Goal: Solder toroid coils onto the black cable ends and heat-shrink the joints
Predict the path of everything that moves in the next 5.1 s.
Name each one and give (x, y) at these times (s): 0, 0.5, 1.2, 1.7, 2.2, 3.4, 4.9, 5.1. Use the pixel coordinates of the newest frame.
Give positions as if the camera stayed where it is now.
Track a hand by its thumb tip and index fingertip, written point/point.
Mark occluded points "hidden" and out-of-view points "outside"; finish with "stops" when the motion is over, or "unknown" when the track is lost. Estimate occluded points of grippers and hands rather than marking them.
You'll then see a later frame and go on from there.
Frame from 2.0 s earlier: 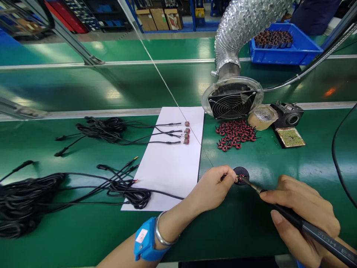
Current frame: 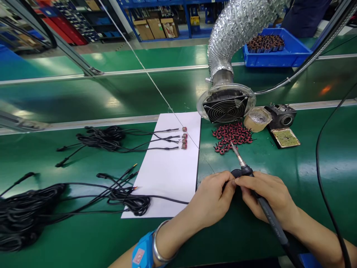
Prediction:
soldering iron: (261, 199) (259, 202) (314, 228) (305, 231) (307, 232) (262, 191) (284, 197) (323, 208)
bundled black cable: (137, 204) (139, 204) (144, 206) (143, 205) (144, 205) (144, 204) (150, 207) (152, 206)
left hand: (235, 181)/(235, 192) (239, 181)/(233, 197) (233, 180)/(233, 191) (232, 181)/(233, 191) (234, 182)/(234, 191) (236, 178)/(236, 193) (244, 180)/(239, 185) (242, 180)/(238, 185)
right hand: (246, 186)/(235, 183) (246, 186)/(233, 186) (285, 215)/(273, 205) (279, 217)/(264, 208) (282, 219)/(268, 212) (245, 180)/(236, 180) (265, 182)/(254, 179) (289, 195)/(283, 177)

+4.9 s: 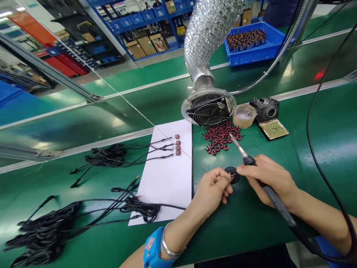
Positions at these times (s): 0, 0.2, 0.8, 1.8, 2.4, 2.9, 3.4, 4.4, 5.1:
soldering iron: (266, 187) (298, 192) (292, 198) (295, 199) (287, 146) (252, 179) (257, 173) (257, 181) (257, 182)
red toroid coil: (232, 177) (232, 177) (232, 177) (232, 177) (232, 177) (232, 178) (242, 179) hidden hidden
left hand: (233, 176)/(230, 181) (232, 176)/(230, 182) (231, 176)/(230, 182) (233, 177)/(231, 184) (232, 177)/(229, 186) (231, 189)/(226, 178) (229, 185)/(229, 184) (234, 193)/(240, 194) (234, 194)/(241, 195)
right hand: (250, 175)/(236, 173) (270, 184)/(260, 168) (270, 195)/(256, 186) (273, 195)/(259, 187) (267, 138)/(262, 127) (239, 181)/(234, 174) (241, 181)/(239, 169) (248, 188)/(236, 177) (246, 186)/(234, 175)

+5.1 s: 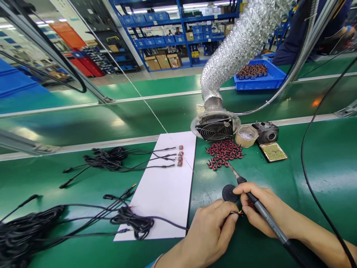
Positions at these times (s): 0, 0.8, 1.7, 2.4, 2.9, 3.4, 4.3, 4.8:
soldering iron: (257, 204) (259, 202) (258, 202) (261, 204) (260, 204) (260, 201) (266, 212) (249, 196)
bundled black cable: (138, 223) (138, 224) (138, 224) (138, 223) (138, 223) (137, 223) (134, 224) (152, 219)
left hand: (233, 215)/(239, 217) (233, 213)/(238, 214) (233, 213)/(238, 214) (233, 214)/(239, 212) (232, 214)/(239, 213) (232, 213)/(237, 214) (234, 217)/(238, 218) (159, 230)/(164, 206)
right hand: (245, 208)/(235, 194) (247, 212)/(236, 194) (248, 217)/(235, 195) (244, 209)/(236, 191) (245, 221)/(234, 193) (244, 216)/(235, 192) (252, 212)/(243, 217) unknown

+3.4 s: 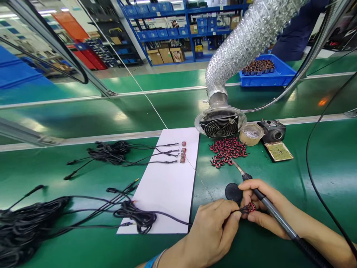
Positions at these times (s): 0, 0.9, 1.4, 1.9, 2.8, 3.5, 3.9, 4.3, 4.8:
soldering iron: (265, 201) (272, 214) (255, 196) (239, 180) (183, 172) (268, 194) (264, 202) (257, 199) (255, 199)
bundled black cable: (141, 218) (138, 219) (155, 212) (96, 203) (99, 175) (95, 175) stops
red toroid coil: (251, 207) hidden hidden hidden hidden (184, 167) stops
red toroid coil: hidden hidden hidden hidden hidden hidden (215, 168) (233, 193) (234, 192)
left hand: (236, 212)/(241, 214) (238, 216)/(242, 217) (162, 225)/(166, 202) (45, 224)/(69, 214) (85, 179)/(92, 173) (214, 169)/(211, 159) (217, 172)/(216, 169) (233, 196)/(232, 194) (226, 186)/(225, 199)
right hand: (248, 215)/(240, 191) (256, 213)/(248, 217) unknown

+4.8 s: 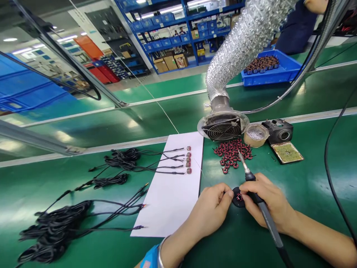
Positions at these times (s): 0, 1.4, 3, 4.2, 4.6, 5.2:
soldering iron: (261, 204) hidden (268, 202) hidden hidden (264, 208)
bundled black cable: hidden hidden hidden (51, 232) (10, 260) (114, 225)
left hand: (232, 191)/(231, 203) (243, 203)/(237, 212) (218, 193)/(218, 195) (100, 227)/(103, 225) outside (156, 226)/(158, 234)

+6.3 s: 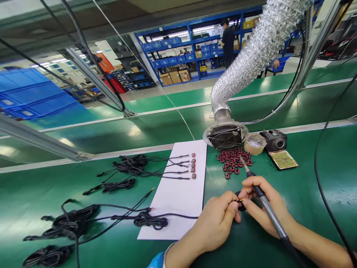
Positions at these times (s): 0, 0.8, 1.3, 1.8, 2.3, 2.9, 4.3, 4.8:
soldering iron: (264, 199) (264, 199) (263, 204) (261, 207) (266, 205) (260, 210) (290, 213) (284, 210)
left hand: (238, 201)/(239, 214) (238, 202)/(238, 218) (237, 208)/(238, 216) (236, 201)/(237, 202) (240, 200)/(234, 210) (236, 206)/(238, 212) (233, 196)/(232, 205) (232, 197)/(232, 205)
right hand: (245, 198)/(244, 186) (242, 198)/(243, 186) (240, 199)/(244, 195) (236, 200)/(241, 196) (243, 198)/(244, 192) (243, 202)/(237, 202) (266, 207)/(260, 201) (262, 203)/(256, 200)

